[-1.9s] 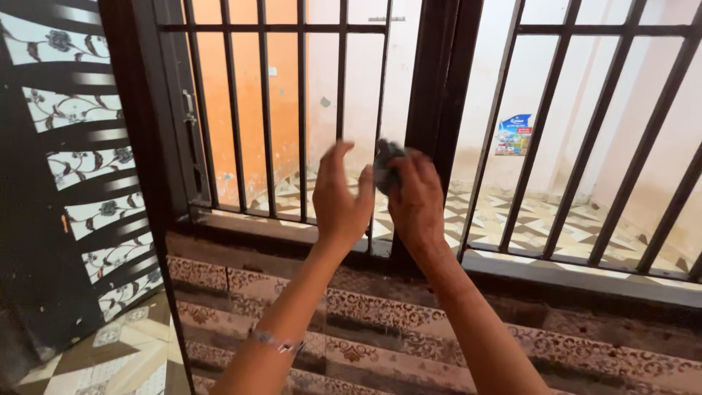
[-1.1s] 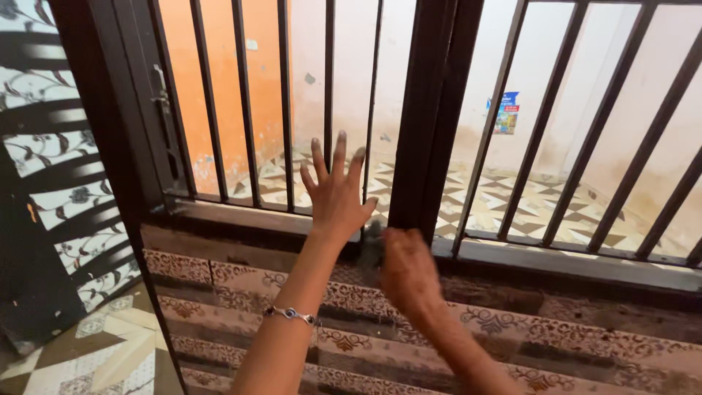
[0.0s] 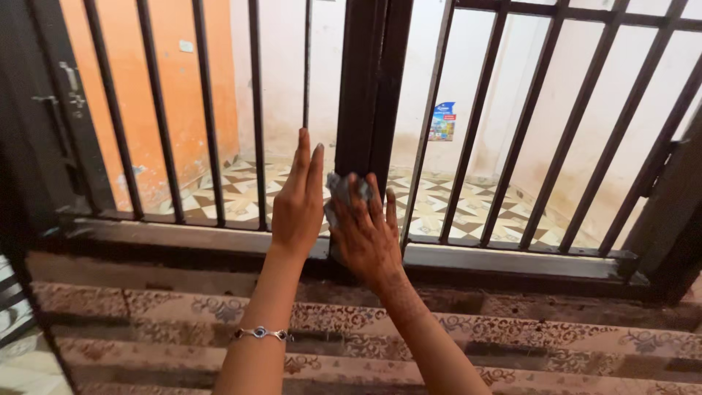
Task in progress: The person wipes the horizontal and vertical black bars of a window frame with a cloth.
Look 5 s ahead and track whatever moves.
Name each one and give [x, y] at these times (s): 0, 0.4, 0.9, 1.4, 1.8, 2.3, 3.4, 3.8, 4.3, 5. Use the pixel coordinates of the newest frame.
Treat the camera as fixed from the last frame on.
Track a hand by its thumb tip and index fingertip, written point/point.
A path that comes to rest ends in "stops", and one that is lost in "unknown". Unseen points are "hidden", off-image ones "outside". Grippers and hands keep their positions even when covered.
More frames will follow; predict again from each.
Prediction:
grey-blue cleaning cloth: [346, 195] [363, 263] [418, 78] [408, 165] [394, 224] [382, 251] [412, 239] [561, 253] [552, 235] [460, 97]
left hand: [304, 175]/[317, 142] [307, 170]/[313, 138] [381, 155]/[374, 110] [380, 152]/[378, 116] [378, 152]/[374, 114] [383, 151]/[376, 115] [417, 160]/[374, 118] [417, 157]/[379, 114] [412, 146]/[375, 113] [410, 153]/[394, 128]
right hand: [337, 224]/[334, 189] [385, 280]/[363, 276] [404, 80]/[420, 63] [404, 162]/[399, 167] [400, 237]/[408, 213] [390, 281]/[381, 249] [405, 264]/[405, 254] [544, 258]/[544, 260] [559, 255]/[560, 242] [453, 103]/[459, 103]

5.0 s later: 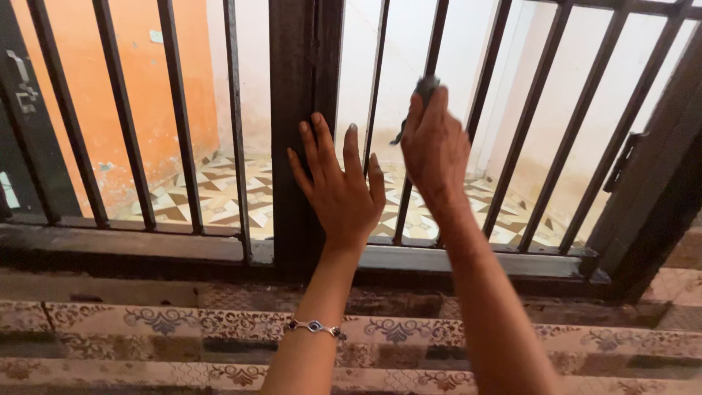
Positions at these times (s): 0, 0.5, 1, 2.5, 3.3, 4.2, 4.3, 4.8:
grey-blue cleaning cloth: [426, 90] [401, 183] [491, 191] [434, 226] [507, 109] [512, 216] [589, 170] [561, 110]
left hand: [369, 153]/[350, 125] [368, 153]/[355, 125] [370, 153]/[360, 128] [372, 163]/[365, 134] [450, 175]/[462, 136] [457, 180]/[477, 144] stops
right hand: [418, 97]/[426, 97] [393, 185]/[404, 182] [480, 193]/[493, 184] [434, 218]/[439, 214] [520, 91]/[507, 107] [527, 233]/[521, 205] [606, 163]/[606, 154] [588, 84]/[569, 96]

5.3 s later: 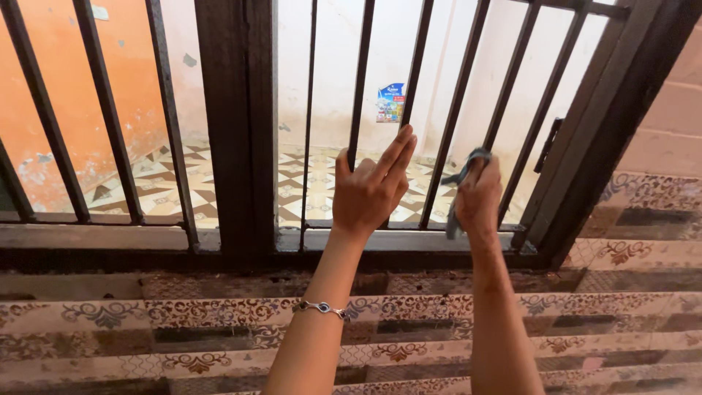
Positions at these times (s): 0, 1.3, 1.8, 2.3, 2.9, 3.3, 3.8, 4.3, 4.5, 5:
grey-blue cleaning cloth: [469, 171] [513, 165] [495, 214] [595, 71] [544, 167] [527, 207] [524, 244] [547, 243] [672, 120] [596, 180]
left hand: [394, 167]/[411, 134] [398, 167]/[411, 138] [401, 170]/[415, 144] [403, 169]/[415, 143] [400, 167]/[413, 143] [400, 168]/[412, 142] [400, 166]/[408, 145] [400, 168]/[406, 149] [398, 169]/[402, 151] [397, 169]/[402, 155]
right hand: [480, 157]/[468, 166] [530, 147]/[516, 152] [505, 206]/[507, 196] [611, 77]/[629, 56] [563, 156]/[552, 162] [538, 203]/[533, 206] [527, 259]/[536, 233] [564, 257]/[552, 230] [668, 135]/[665, 108] [591, 196]/[586, 168]

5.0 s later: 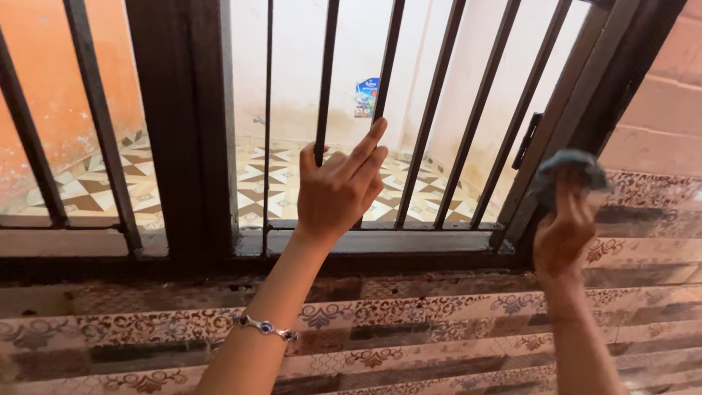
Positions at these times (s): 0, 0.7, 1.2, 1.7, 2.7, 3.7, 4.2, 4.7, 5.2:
grey-blue cleaning cloth: [569, 176] [424, 266] [248, 265] [173, 218] [169, 103] [156, 239] [50, 75] [110, 26] [113, 110]
left hand: [370, 165]/[375, 150] [314, 172]/[328, 153] [256, 193]/[274, 155] [175, 199]/[189, 185] [223, 129]/[209, 65] [195, 273]/[217, 242] [34, 73]/[13, 34] outside [69, 57]/[117, 90]
right hand: [564, 192]/[560, 164] [417, 285]/[413, 264] [243, 291]/[232, 276] [186, 274]/[182, 228] [306, 119]/[302, 113] [307, 147]/[306, 141] [307, 145]/[307, 141] [303, 147]/[302, 144] [302, 146]/[302, 145]

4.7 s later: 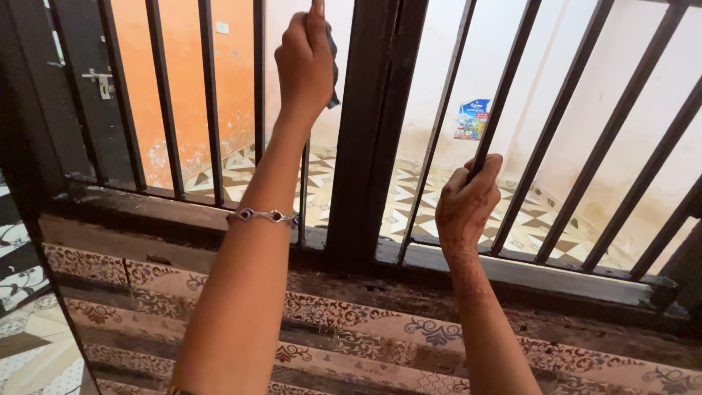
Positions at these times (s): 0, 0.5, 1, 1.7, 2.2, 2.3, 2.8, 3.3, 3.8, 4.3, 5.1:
grey-blue cleaning cloth: [330, 60] [320, 126] [303, 134] [312, 177] [282, 38] [298, 39] [280, 138] [281, 192] [286, 219] [245, 211] [219, 56]
left hand: [318, 11]/[328, 36] [306, 86]/[321, 111] [302, 117]/[305, 128] [323, 174]/[308, 163] outside outside [259, 83]/[269, 129] [271, 172]/[275, 177] [298, 221]/[293, 211] [243, 205]/[244, 203] [209, 41]/[219, 61]
right hand: [471, 170]/[471, 167] [470, 169]/[472, 168] [424, 171]/[460, 140] [347, 167]/[372, 123] [353, 167]/[373, 125] [354, 169]/[371, 127] [358, 170]/[374, 131] [359, 174]/[374, 136] [359, 176]/[375, 136] [359, 176]/[374, 140] [356, 177]/[372, 145]

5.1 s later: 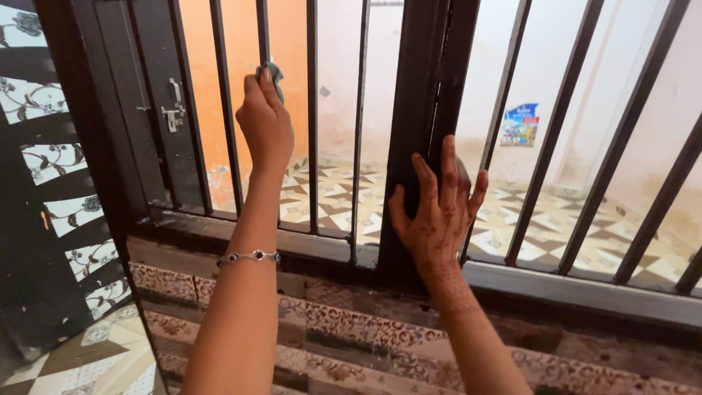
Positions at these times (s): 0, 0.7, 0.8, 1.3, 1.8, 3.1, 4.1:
grey-blue cleaning cloth: [273, 82] [270, 109] [272, 123] [270, 210] [292, 254] [220, 11] [237, 153]
left hand: [265, 70]/[273, 87] [266, 104]/[276, 115] [268, 122]/[278, 135] [275, 208]/[258, 199] [344, 255]/[339, 258] [226, 16]/[230, 38] [229, 135]/[246, 150]
right hand: [402, 187]/[418, 155] [304, 144]/[306, 95] [306, 146]/[311, 97] [305, 143]/[327, 113] [306, 143]/[328, 134] [312, 149]/[331, 163] [309, 149]/[329, 165]

